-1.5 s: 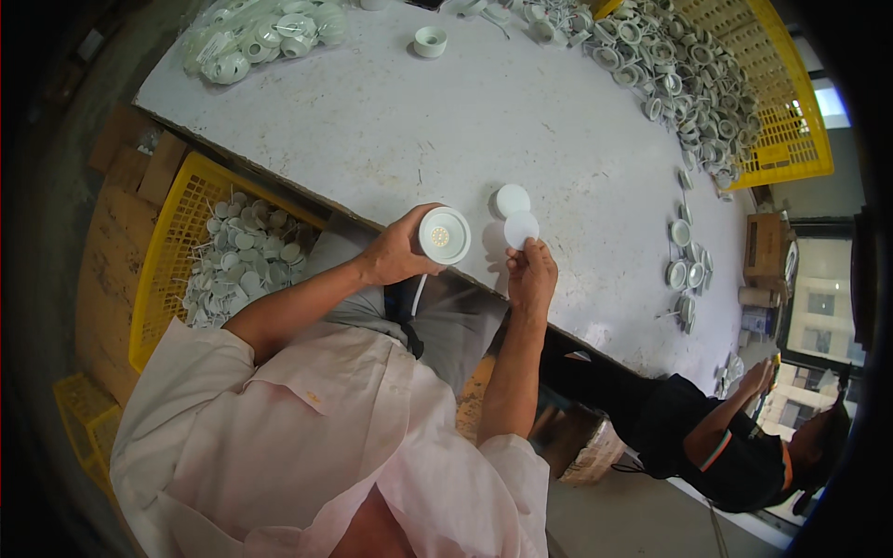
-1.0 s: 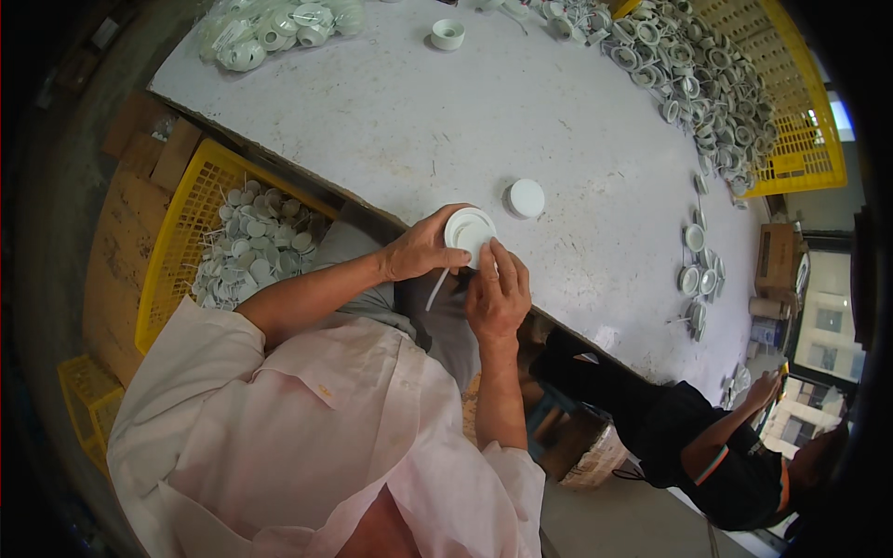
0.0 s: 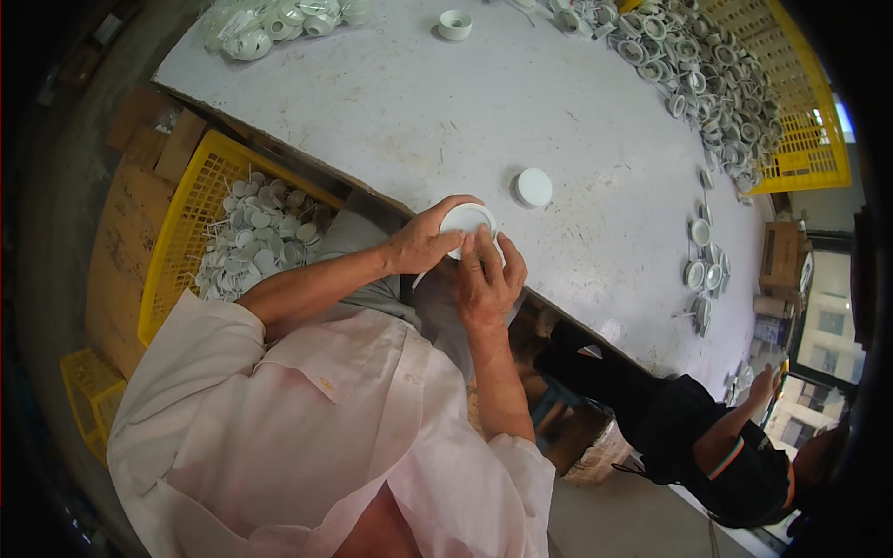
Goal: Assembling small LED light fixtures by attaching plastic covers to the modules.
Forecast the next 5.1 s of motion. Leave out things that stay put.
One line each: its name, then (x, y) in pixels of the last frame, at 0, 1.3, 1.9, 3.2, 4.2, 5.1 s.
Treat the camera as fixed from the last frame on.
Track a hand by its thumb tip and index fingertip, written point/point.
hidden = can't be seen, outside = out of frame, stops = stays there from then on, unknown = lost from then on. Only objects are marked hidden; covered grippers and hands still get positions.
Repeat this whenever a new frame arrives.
left hand: (463, 233)/(479, 205) (233, 255)/(235, 254) (382, 222)/(389, 214) (442, 197)/(447, 191) (410, 55)/(403, 41) outside
right hand: (469, 256)/(469, 235) (551, 230)/(565, 220) (526, 217)/(569, 205) (513, 188)/(562, 179) (526, 253)/(557, 241) (524, 257)/(525, 247)

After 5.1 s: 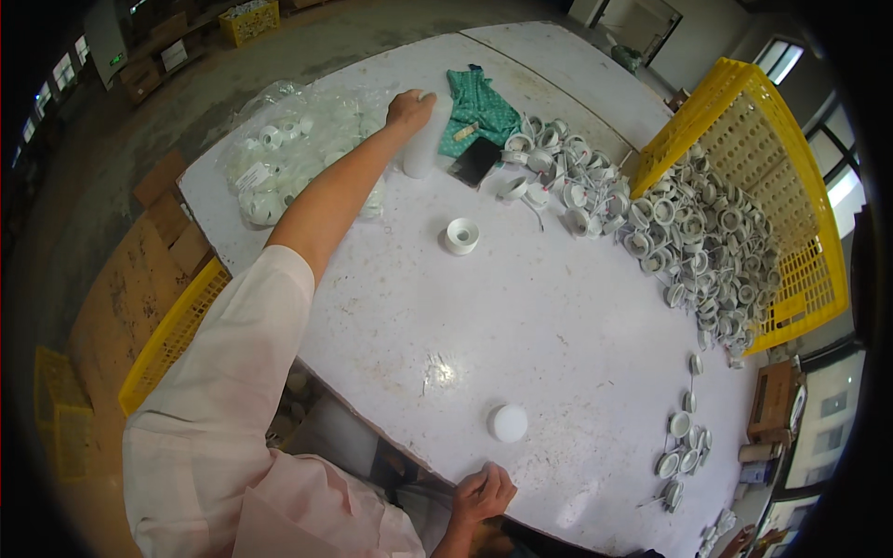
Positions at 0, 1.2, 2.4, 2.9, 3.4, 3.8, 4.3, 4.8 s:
white plastic reflector cup: (462, 234) (426, 201) hidden hidden hidden hidden hidden hidden
round white LED module with wire: hidden hidden (630, 457) (630, 457) (575, 449) (451, 445) (422, 445) (415, 449)
left hand: (435, 97)/(418, 92) (429, 216)/(428, 180) (391, 120)/(395, 102) (338, 243)/(349, 220) (427, 478)/(447, 440) (448, 475)/(462, 428) (420, 475)/(428, 428) (413, 480)/(421, 434)
right hand: (489, 475)/(492, 466) (492, 475)/(492, 467) (485, 477)/(491, 466) (621, 463)/(638, 477) (556, 457)/(604, 455) (462, 468)/(506, 447) (517, 409)/(533, 404) (531, 416)/(535, 410)

